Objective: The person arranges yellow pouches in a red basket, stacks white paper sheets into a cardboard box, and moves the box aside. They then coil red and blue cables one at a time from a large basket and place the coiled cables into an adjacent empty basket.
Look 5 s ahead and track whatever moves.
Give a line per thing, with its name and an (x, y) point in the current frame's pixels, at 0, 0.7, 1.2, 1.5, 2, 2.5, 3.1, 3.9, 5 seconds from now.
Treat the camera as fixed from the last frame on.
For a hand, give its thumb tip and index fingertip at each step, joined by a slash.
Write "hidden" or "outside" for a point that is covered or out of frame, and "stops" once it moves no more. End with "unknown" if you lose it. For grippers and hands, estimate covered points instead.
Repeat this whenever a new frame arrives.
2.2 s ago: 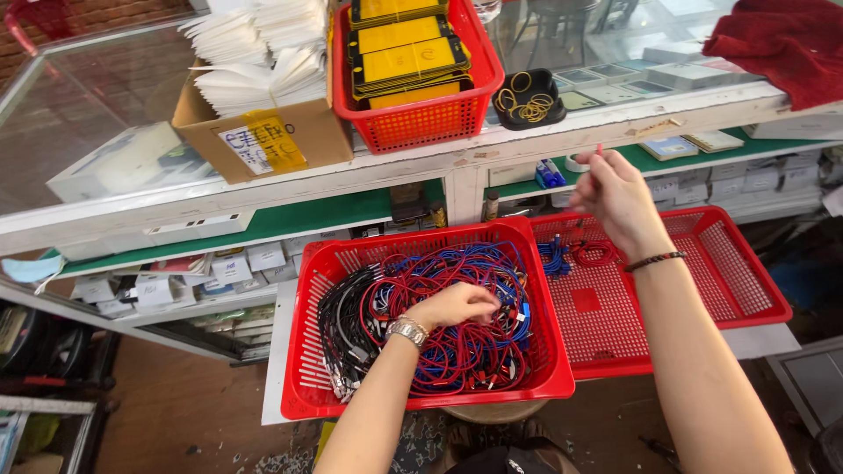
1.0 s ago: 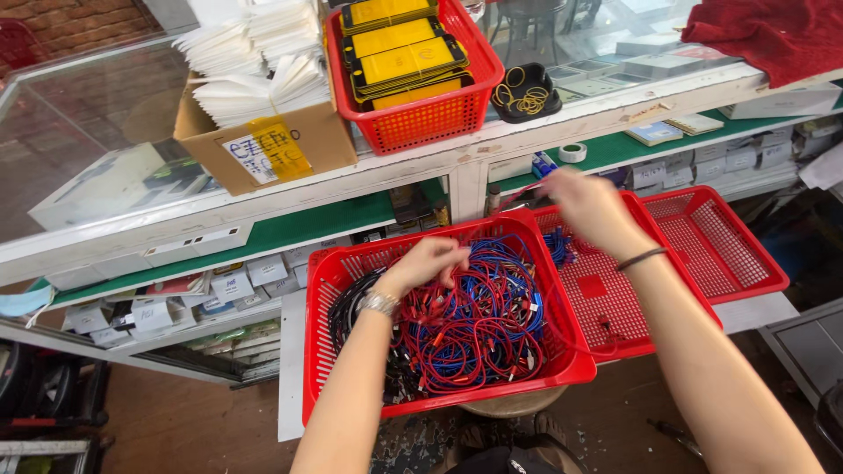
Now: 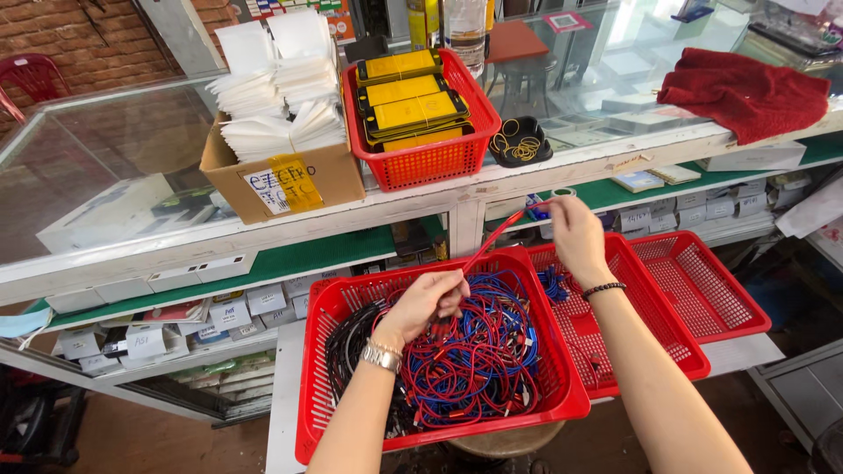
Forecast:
red cable: (498, 233) (496, 254) (491, 274) (450, 232) (432, 244) (412, 311) (467, 239) (520, 253) (574, 280)
left hand: (458, 271)/(465, 294) (468, 274)/(470, 299) (467, 269)/(464, 300) (459, 231)/(469, 243) (453, 258)/(438, 258) (421, 298)/(410, 314) (481, 249)/(484, 255) (511, 231)/(527, 246) (563, 313)/(551, 288)
right hand: (551, 205)/(547, 205) (527, 241)/(523, 240) (524, 269)/(522, 269) (480, 302)/(464, 309) (532, 296)/(534, 295) (638, 303)/(638, 300) (491, 311)/(480, 310) (516, 316)/(503, 315) (570, 276)/(566, 272)

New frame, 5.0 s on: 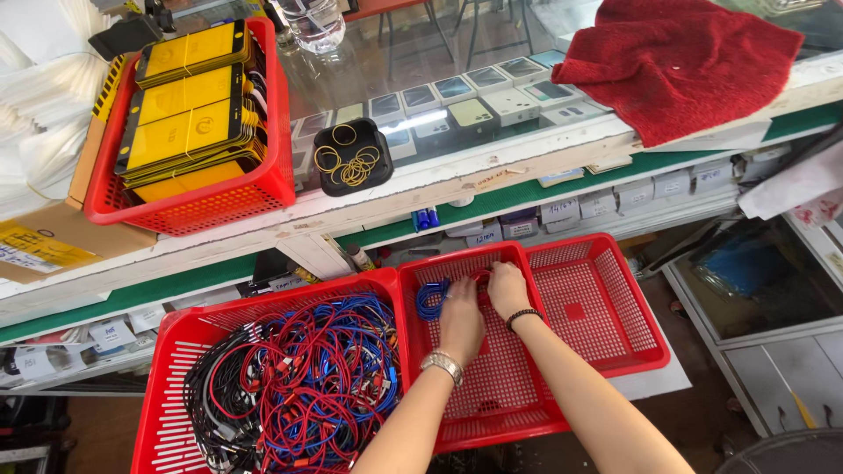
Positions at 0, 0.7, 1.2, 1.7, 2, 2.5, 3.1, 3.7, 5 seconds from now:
red cable: (482, 283) (469, 284) (474, 300) stops
red cable: hidden hidden (355, 315) (436, 255) (393, 313) (374, 310) (370, 294) (302, 300) (267, 298)
left hand: (476, 313)/(468, 285) (459, 287)/(457, 264) (372, 348)/(368, 340) (359, 360)/(364, 357) (355, 319)/(361, 314) (357, 322)/(371, 327) (346, 317)/(357, 334) (235, 357)/(266, 357) (283, 287)/(278, 292)
right hand: (492, 269)/(489, 263) (485, 266)/(487, 260) (355, 290)/(359, 296) (480, 215)/(470, 220) (472, 280)/(478, 256) (402, 325)/(398, 294) (402, 281)/(402, 279) (369, 287)/(367, 282) (503, 253)/(512, 249)

